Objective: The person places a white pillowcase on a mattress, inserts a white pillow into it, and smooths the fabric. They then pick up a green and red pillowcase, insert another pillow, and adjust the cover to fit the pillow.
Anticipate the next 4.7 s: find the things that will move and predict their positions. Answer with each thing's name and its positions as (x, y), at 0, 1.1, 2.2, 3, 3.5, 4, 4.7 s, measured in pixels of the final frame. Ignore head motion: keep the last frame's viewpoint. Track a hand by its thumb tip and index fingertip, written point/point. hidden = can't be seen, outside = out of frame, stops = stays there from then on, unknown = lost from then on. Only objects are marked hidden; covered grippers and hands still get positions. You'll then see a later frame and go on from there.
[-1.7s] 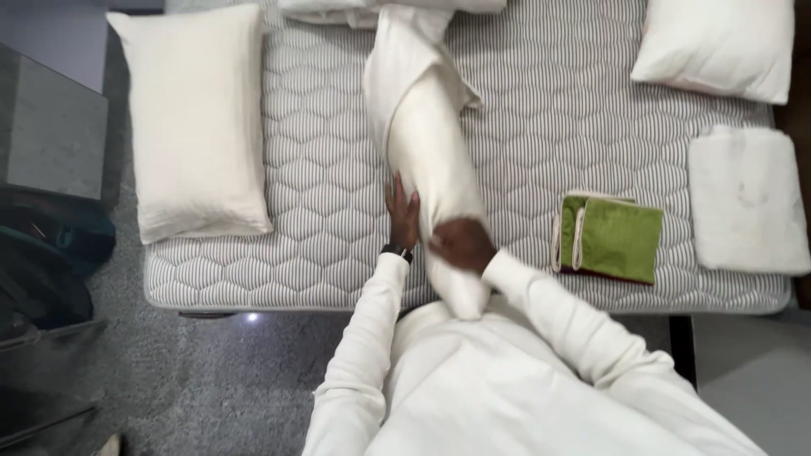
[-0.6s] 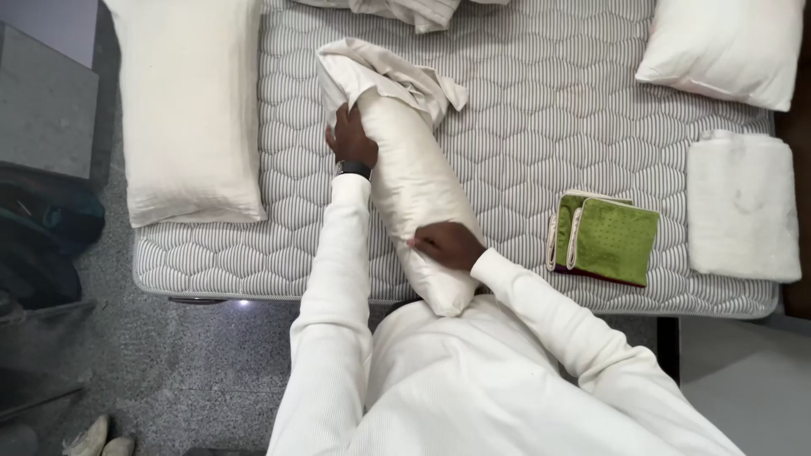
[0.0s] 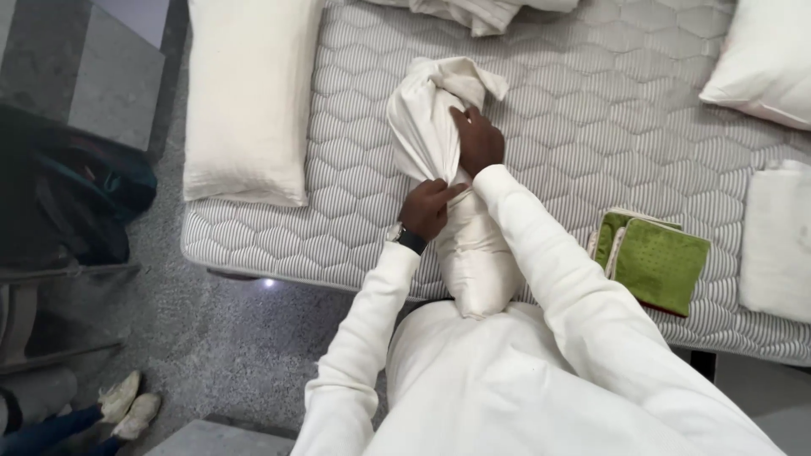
cream-white pillow: (463, 209) (439, 222) (470, 220) (468, 216) (469, 214) (461, 218) (461, 264)
white pillowcase: (431, 111) (392, 149) (462, 124) (461, 130) (463, 127) (455, 136) (460, 180)
left hand: (439, 198)/(462, 184) (391, 230)/(391, 218) (430, 182)/(415, 162) (422, 193)/(421, 190) (416, 191)/(403, 176) (400, 199)/(393, 201) (405, 241)/(403, 234)
right hand: (458, 130)/(454, 110) (522, 226)/(518, 243) (514, 264)/(517, 281) (499, 173)/(506, 160) (507, 170)/(505, 161) (502, 190)/(498, 186) (514, 257)/(509, 249)

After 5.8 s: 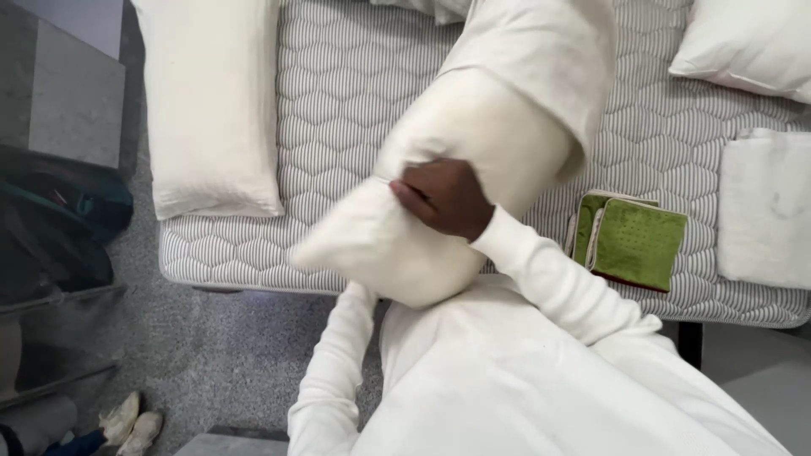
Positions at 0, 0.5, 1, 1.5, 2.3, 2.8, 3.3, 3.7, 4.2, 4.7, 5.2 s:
cream-white pillow: (463, 158) (466, 176) (483, 170) (469, 168) (510, 159) (510, 189) (520, 188) (511, 185) (491, 180) stops
white pillowcase: (539, 57) (547, 129) (567, 139) (554, 142) (556, 81) (526, 137) (538, 128) (517, 141) (495, 149) (486, 146) (485, 129)
left hand: (351, 221)/(352, 221) (375, 216)/(356, 213) (463, 247)/(445, 199) (447, 225)/(408, 191) (497, 265)/(486, 266) (480, 219)/(460, 201) (471, 183)/(459, 163) (477, 224)/(478, 215) (430, 238)/(432, 225) (452, 242)/(440, 234) (478, 253)/(439, 217)
right hand: (405, 188)/(421, 194) (507, 207)/(516, 185) (513, 158)/(509, 155) (504, 229)/(510, 212) (568, 129)/(563, 140) (511, 237)/(512, 238) (541, 224)/(542, 235) (543, 222)/(549, 202) (508, 238)/(508, 225) (538, 236)/(542, 248) (524, 223)/(520, 229)

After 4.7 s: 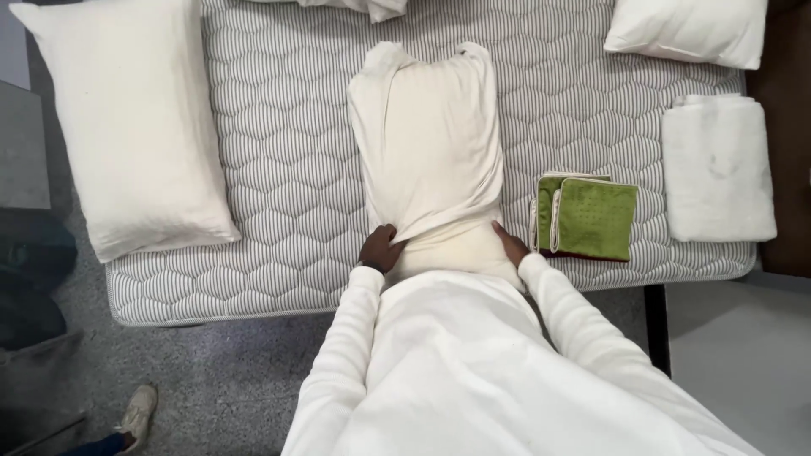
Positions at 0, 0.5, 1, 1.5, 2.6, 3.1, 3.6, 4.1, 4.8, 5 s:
cream-white pillow: (433, 171) (435, 172) (383, 170) (366, 178) (378, 176) (354, 156) (357, 156) (361, 149) (372, 154) (365, 148)
white pillowcase: (427, 139) (421, 123) (345, 119) (323, 139) (334, 152) (326, 105) (331, 111) (344, 126) (362, 138) (357, 138)
left hand: (408, 241)/(395, 233) (433, 247)/(392, 216) (385, 211)/(366, 192) (374, 206)/(368, 209) (380, 254)/(344, 225) (364, 228)/(338, 207) (365, 193)/(361, 192) (377, 223)/(372, 223) (443, 273)/(402, 207) (443, 246)/(391, 191)
right hand: (491, 222)/(498, 232) (472, 212)/(470, 219) (391, 242)/(410, 246) (392, 168)/(396, 160) (474, 178)/(473, 177) (381, 244)/(389, 223) (389, 207)/(395, 183) (421, 214)/(425, 206) (449, 216)/(437, 195) (440, 196)/(431, 176)

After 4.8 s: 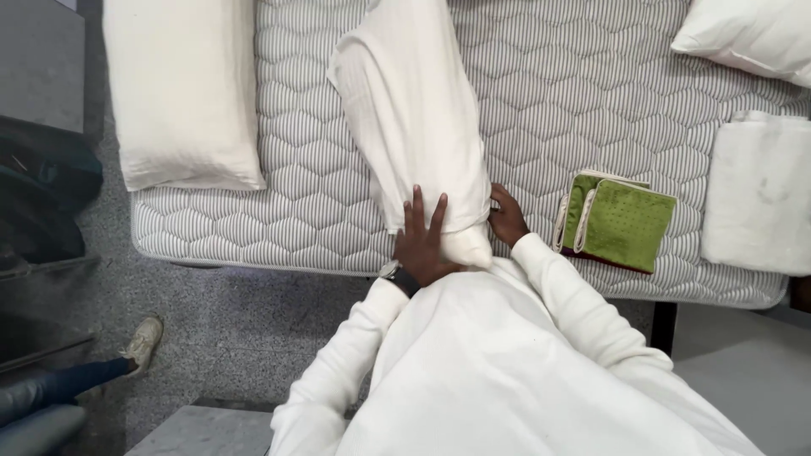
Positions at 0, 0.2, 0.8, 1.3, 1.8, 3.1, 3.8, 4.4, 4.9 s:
cream-white pillow: (418, 133) (415, 126) (395, 90) (395, 115) (400, 113) (418, 164) (389, 91) (397, 101) (346, 114)
white pillowcase: (412, 114) (408, 114) (370, 52) (385, 86) (391, 83) (416, 160) (386, 56) (397, 80) (346, 114)
left hand: (470, 268)/(442, 195) (477, 243)/(437, 177) (371, 198)/(342, 191) (388, 209)/(361, 182) (370, 190)/(370, 179) (391, 271)/(385, 245) (413, 181)/(353, 148) (417, 215)/(356, 173) (345, 214)/(305, 209)
right hand: (483, 210)/(476, 187) (480, 189)/(476, 167) (398, 259)/(386, 240) (469, 199)/(471, 179) (471, 159)/(469, 158) (478, 255)/(472, 246) (394, 185)/(403, 179) (415, 159)/(406, 141) (393, 239)/(389, 218)

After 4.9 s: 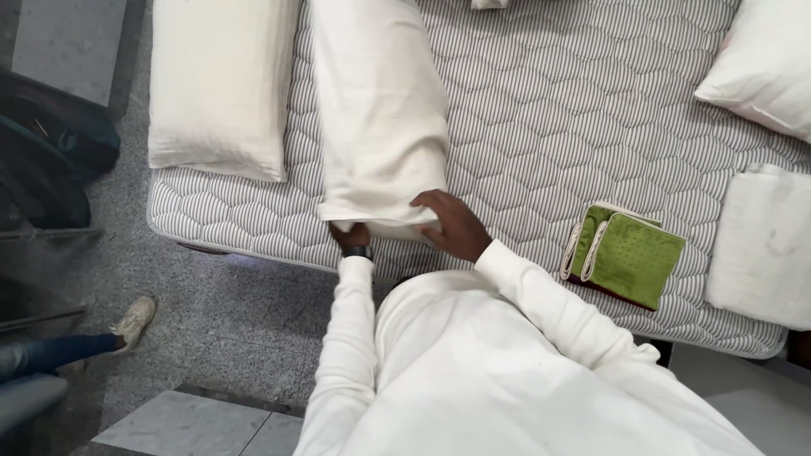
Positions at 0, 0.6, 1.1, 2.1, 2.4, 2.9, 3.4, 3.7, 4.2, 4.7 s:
cream-white pillow: (380, 108) (367, 120) (357, 120) (381, 152) (378, 145) (410, 115) (399, 103) (382, 90) (399, 89) (394, 93)
white pillowcase: (380, 108) (367, 120) (357, 120) (381, 152) (378, 145) (410, 115) (399, 103) (382, 93) (398, 92) (394, 96)
left hand: (364, 206)/(324, 197) (358, 237)/(332, 224) (382, 228)/(378, 185) (375, 283)/(372, 267) (413, 260)/(410, 220) (412, 212)/(416, 179) (413, 210)/(407, 185) (409, 227)/(406, 225) (368, 191)/(350, 153) (391, 186)/(369, 145)
right hand: (414, 232)/(413, 212) (451, 219)/(444, 200) (436, 208)/(439, 217) (463, 254)/(463, 237) (472, 216)/(465, 208) (490, 262)/(480, 247) (377, 291)/(356, 279) (430, 220)/(428, 206) (443, 195)/(430, 176) (440, 142)/(439, 133)

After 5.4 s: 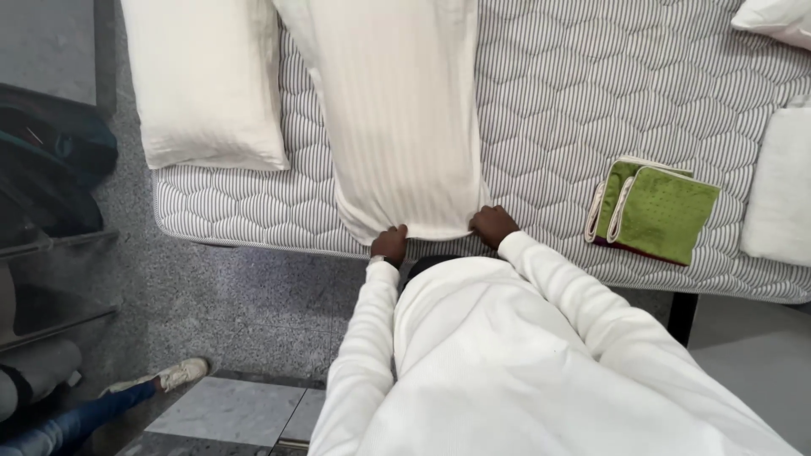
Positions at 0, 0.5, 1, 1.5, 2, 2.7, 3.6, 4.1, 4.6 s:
cream-white pillow: (403, 108) (394, 102) (393, 99) (394, 102) (395, 111) (397, 111) (411, 120) (310, 113) (177, 108)
white pillowcase: (403, 111) (394, 106) (393, 102) (394, 102) (395, 111) (397, 111) (411, 120) (310, 113) (177, 108)
left hand: (399, 235)/(401, 229) (344, 221)/(338, 222) (345, 220)/(352, 224) (358, 217)/(356, 227) (352, 251)/(345, 255) (354, 214)/(345, 226) (380, 216)/(376, 214) (281, 189)/(273, 172) (129, 181)/(117, 175)
right hand: (474, 225)/(472, 226) (483, 188)/(488, 185) (493, 197)/(505, 207) (515, 223)/(523, 231) (487, 215)/(494, 216) (468, 210)/(471, 204) (466, 160)/(486, 157) (401, 123)/(415, 105) (292, 137)/(299, 115)

